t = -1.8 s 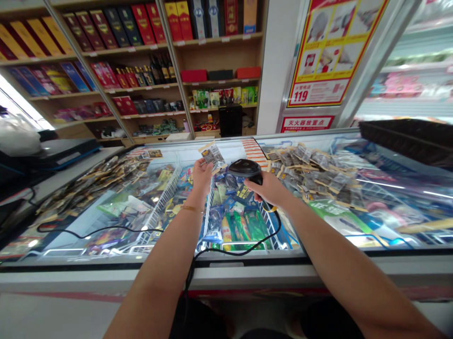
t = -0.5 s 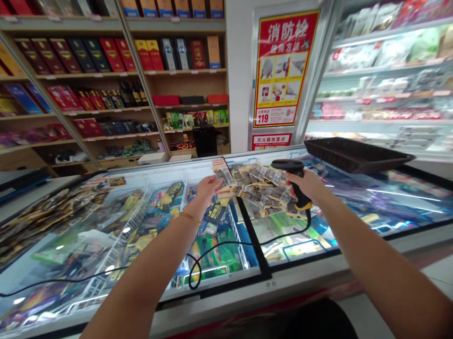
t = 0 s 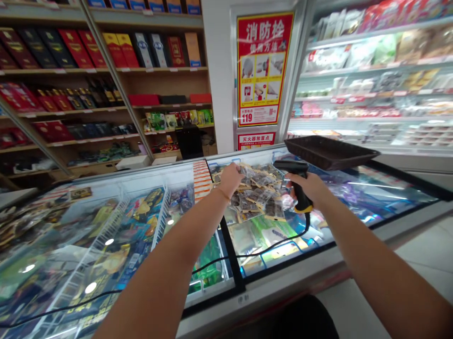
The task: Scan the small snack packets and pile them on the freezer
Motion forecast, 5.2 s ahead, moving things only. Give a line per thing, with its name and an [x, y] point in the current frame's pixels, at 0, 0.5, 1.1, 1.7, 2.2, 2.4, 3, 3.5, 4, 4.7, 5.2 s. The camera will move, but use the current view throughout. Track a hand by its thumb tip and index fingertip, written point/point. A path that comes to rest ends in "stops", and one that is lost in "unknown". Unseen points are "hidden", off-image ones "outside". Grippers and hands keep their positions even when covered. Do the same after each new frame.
black and yellow barcode scanner: [297, 175] [258, 179] [194, 198] [198, 201] [197, 203] [196, 203] [191, 206] [185, 209] [187, 206] [278, 182] [261, 184]
small clear snack packet with yellow edges: hidden hidden hidden [88, 221] [142, 213] [145, 211] [152, 200] [150, 196] [147, 195] [219, 194] hidden
left hand: [243, 177]/[239, 172] [202, 180]/[199, 177] [82, 227]/[72, 227] [124, 216]/[118, 220] [149, 211]/[130, 210] [151, 213]/[143, 214] [154, 208]/[149, 202] [150, 206]/[149, 199] [149, 205]/[147, 200] [222, 196]/[213, 191] [216, 196]/[212, 196]
right hand: [283, 175]/[289, 179] [247, 181]/[252, 184] [180, 202]/[191, 206] [184, 207]/[193, 208] [185, 210]/[193, 211] [185, 211]/[191, 211] [182, 216]/[191, 219] [178, 222]/[186, 225] [179, 218]/[188, 222] [267, 186]/[272, 189] [248, 187]/[256, 190]

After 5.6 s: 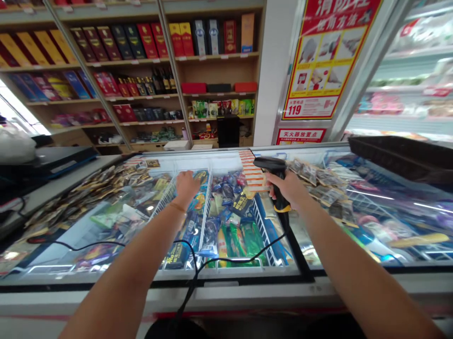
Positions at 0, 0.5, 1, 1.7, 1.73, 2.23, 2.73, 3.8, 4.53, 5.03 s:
black and yellow barcode scanner: [276, 172] [271, 181] [270, 183] [266, 184] [266, 184] [256, 191] [257, 190] [354, 175] [259, 180] [264, 182]
small clear snack packet with yellow edges: hidden [142, 178] [203, 175] [216, 178] [216, 179] [216, 178] [216, 178] [282, 166] hidden hidden
left hand: [198, 179]/[193, 174] [157, 183]/[156, 184] [197, 173]/[199, 172] [214, 181]/[212, 180] [214, 181]/[212, 178] [213, 180]/[212, 176] [214, 181]/[212, 178] [283, 172]/[276, 166] [160, 186]/[152, 186] [158, 185]/[156, 189]
right hand: [263, 174]/[270, 178] [259, 185]/[264, 191] [259, 186]/[264, 191] [255, 189]/[261, 195] [255, 190]/[260, 195] [248, 202]/[256, 205] [249, 200]/[257, 203] [335, 177]/[342, 181] [247, 183]/[255, 189] [252, 186]/[260, 192]

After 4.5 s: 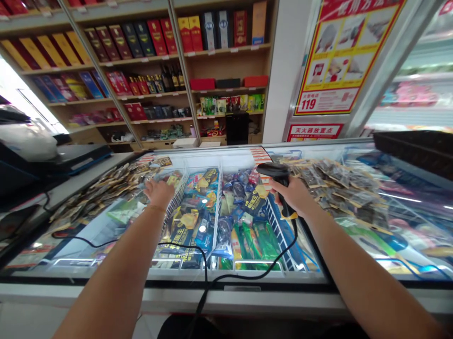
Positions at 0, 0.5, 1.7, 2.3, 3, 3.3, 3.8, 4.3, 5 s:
black and yellow barcode scanner: [280, 178] [285, 181] [279, 186] [272, 189] [271, 188] [271, 188] [286, 182] [411, 167] [330, 168]
small clear snack packet with yellow edges: hidden [154, 180] [220, 172] [220, 169] [220, 170] [218, 170] [226, 170] [298, 166] hidden
left hand: [173, 183]/[165, 183] [171, 182]/[168, 186] [222, 180]/[217, 178] [226, 179]/[223, 176] [226, 179]/[223, 176] [223, 179]/[221, 176] [227, 175]/[226, 177] [303, 166]/[296, 161] [251, 164]/[245, 160]
right hand: [266, 181]/[275, 188] [271, 185]/[280, 191] [267, 192]/[275, 198] [263, 199]/[270, 203] [264, 200]/[271, 204] [264, 199]/[272, 205] [276, 188]/[282, 192] [383, 169]/[388, 172] [314, 171]/[318, 174]

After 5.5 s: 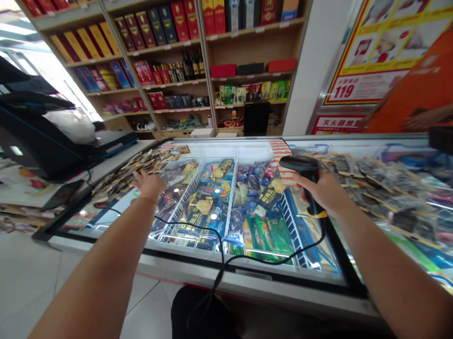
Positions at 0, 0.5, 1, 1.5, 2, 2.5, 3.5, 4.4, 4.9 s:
black and yellow barcode scanner: [306, 173] [319, 177] [320, 177] [324, 175] [315, 179] [308, 181] [328, 177] [415, 179] [326, 170]
small clear snack packet with yellow edges: hidden [154, 174] [203, 171] [242, 172] [240, 173] [250, 156] hidden [327, 174] hidden
left hand: [170, 177]/[162, 180] [170, 180]/[169, 185] [223, 183]/[222, 186] [250, 185]/[247, 184] [244, 179]/[236, 175] [251, 166]/[247, 162] unknown
right hand: [292, 177]/[298, 184] [302, 179]/[307, 185] [304, 179]/[310, 187] [308, 179]/[312, 185] [302, 183]/[309, 193] [296, 188]/[304, 197] [312, 178]/[320, 185] [388, 178]/[393, 184] [308, 172]/[316, 176]

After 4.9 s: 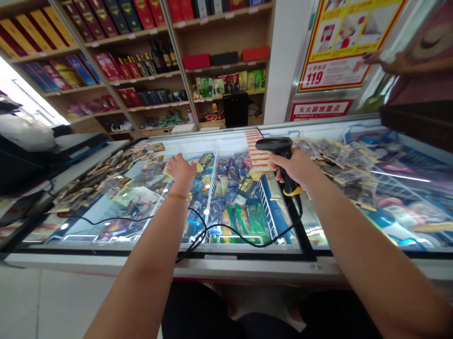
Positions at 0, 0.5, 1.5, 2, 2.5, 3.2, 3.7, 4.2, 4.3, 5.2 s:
black and yellow barcode scanner: [280, 154] [270, 168] [261, 173] [260, 173] [283, 162] [448, 158] [334, 145] [287, 162] [287, 163] [273, 168]
small clear snack packet with yellow edges: [176, 166] [179, 164] [217, 158] [218, 157] [224, 158] [317, 139] hidden hidden hidden hidden
small clear snack packet with yellow edges: hidden hidden hidden hidden hidden hidden [177, 166] [171, 166] [173, 167] [219, 153]
left hand: [196, 164]/[184, 155] [179, 168]/[176, 165] [220, 164]/[211, 161] [221, 165]/[213, 162] [227, 163]/[220, 161] [317, 144]/[314, 142] [234, 148]/[224, 140] [189, 171]/[177, 163] [188, 171]/[179, 167] [221, 156]/[217, 161]
right hand: [266, 158]/[273, 161] [259, 173]/[267, 179] [254, 183]/[262, 188] [253, 185]/[261, 188] [272, 169]/[280, 174] [415, 158]/[420, 166] [314, 147]/[322, 152] [272, 164]/[280, 168] [272, 167]/[280, 170] [263, 179]/[271, 185]

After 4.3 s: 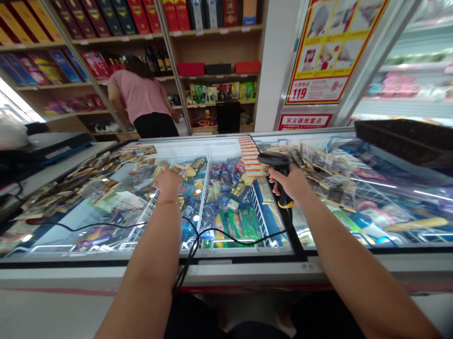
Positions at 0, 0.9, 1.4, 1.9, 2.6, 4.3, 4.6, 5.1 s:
black and yellow barcode scanner: [279, 168] [266, 173] [263, 174] [271, 170] [405, 155] [280, 165] [276, 165] [269, 168]
small clear snack packet with yellow edges: [166, 170] [214, 157] [219, 155] [226, 156] [318, 145] hidden hidden hidden
small clear snack packet with yellow edges: hidden hidden hidden hidden hidden [187, 165] [216, 156] [220, 156]
left hand: [180, 175]/[171, 171] [216, 160]/[211, 165] [221, 164]/[215, 163] [225, 164]/[221, 164] [312, 152]/[308, 144] [193, 162]/[193, 164] [210, 157]/[214, 160] [218, 157]/[217, 161]
right hand: [265, 171]/[272, 175] [257, 183]/[265, 189] [256, 185]/[264, 191] [261, 177]/[269, 185] [379, 156]/[384, 162] [266, 169]/[273, 176] [264, 172]/[270, 175] [260, 178]/[267, 181]

